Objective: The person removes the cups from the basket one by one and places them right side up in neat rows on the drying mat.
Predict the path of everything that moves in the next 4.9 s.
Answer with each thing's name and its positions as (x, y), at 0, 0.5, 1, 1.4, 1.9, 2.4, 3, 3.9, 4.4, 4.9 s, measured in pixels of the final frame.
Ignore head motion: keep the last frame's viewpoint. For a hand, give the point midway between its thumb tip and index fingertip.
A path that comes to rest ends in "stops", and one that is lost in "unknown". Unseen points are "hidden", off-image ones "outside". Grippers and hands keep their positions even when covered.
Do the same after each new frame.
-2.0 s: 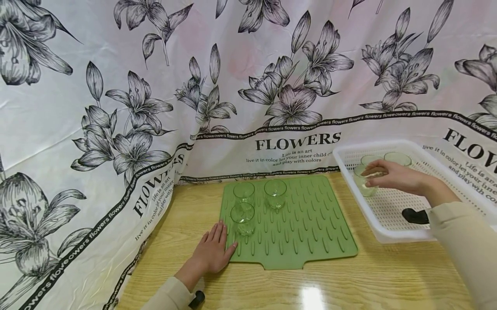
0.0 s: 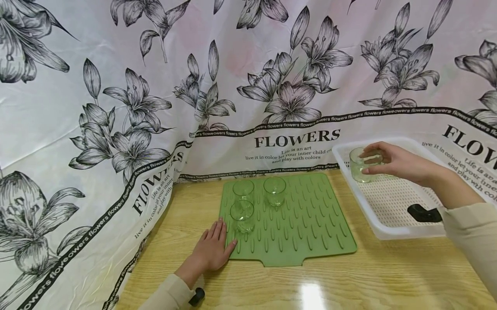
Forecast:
clear green glass cup: (363, 164) (357, 166) (344, 170) (333, 175) (320, 181) (307, 190) (297, 194) (286, 204) (282, 210) (280, 214)
right hand: (365, 162) (358, 163) (346, 166) (335, 171) (321, 180) (308, 188) (300, 190) (288, 202) (285, 206) (282, 209)

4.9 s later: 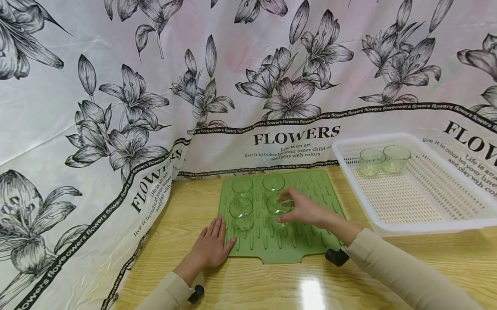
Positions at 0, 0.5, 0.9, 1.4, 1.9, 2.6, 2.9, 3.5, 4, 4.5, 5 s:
right hand: (281, 207) (279, 208) (277, 208) (282, 205) (294, 200) (307, 193) (315, 188) (333, 182) (352, 180) (379, 160) (385, 159)

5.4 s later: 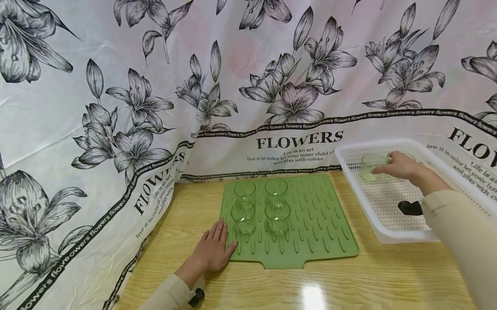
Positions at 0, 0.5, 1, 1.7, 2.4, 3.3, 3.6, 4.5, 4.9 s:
clear green glass cup: (373, 168) (372, 168) (370, 168) (367, 167) (367, 164) stops
right hand: (383, 162) (378, 161) (375, 163) (373, 162) (368, 157) (364, 154) stops

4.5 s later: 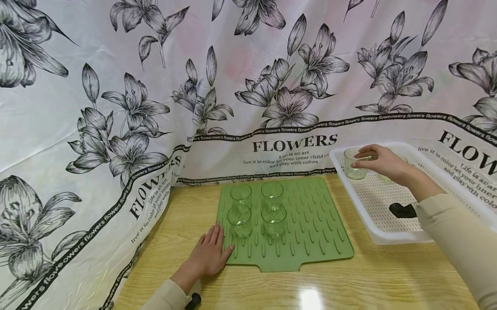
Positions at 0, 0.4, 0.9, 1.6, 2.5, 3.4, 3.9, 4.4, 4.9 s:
clear green glass cup: (356, 164) (357, 164) (357, 165) (353, 165) (341, 169) (320, 177) (310, 181) (303, 185) (301, 189)
right hand: (356, 157) (357, 158) (358, 160) (354, 160) (341, 165) (321, 172) (310, 177) (304, 180) (302, 184)

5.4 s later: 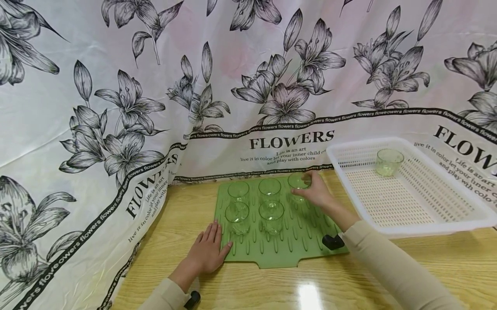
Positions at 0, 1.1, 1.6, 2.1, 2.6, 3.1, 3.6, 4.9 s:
right hand: (301, 181) (302, 181) (304, 180) (309, 183) (313, 186) (326, 184) (340, 180) (390, 159)

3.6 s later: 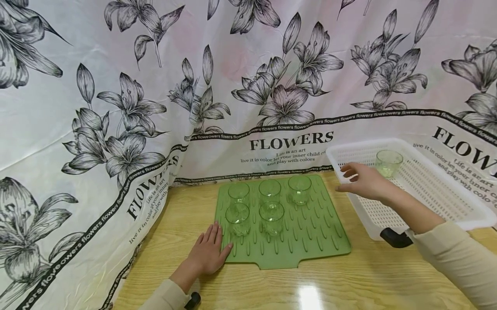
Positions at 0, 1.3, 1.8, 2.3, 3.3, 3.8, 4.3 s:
right hand: (339, 179) (388, 158) unknown

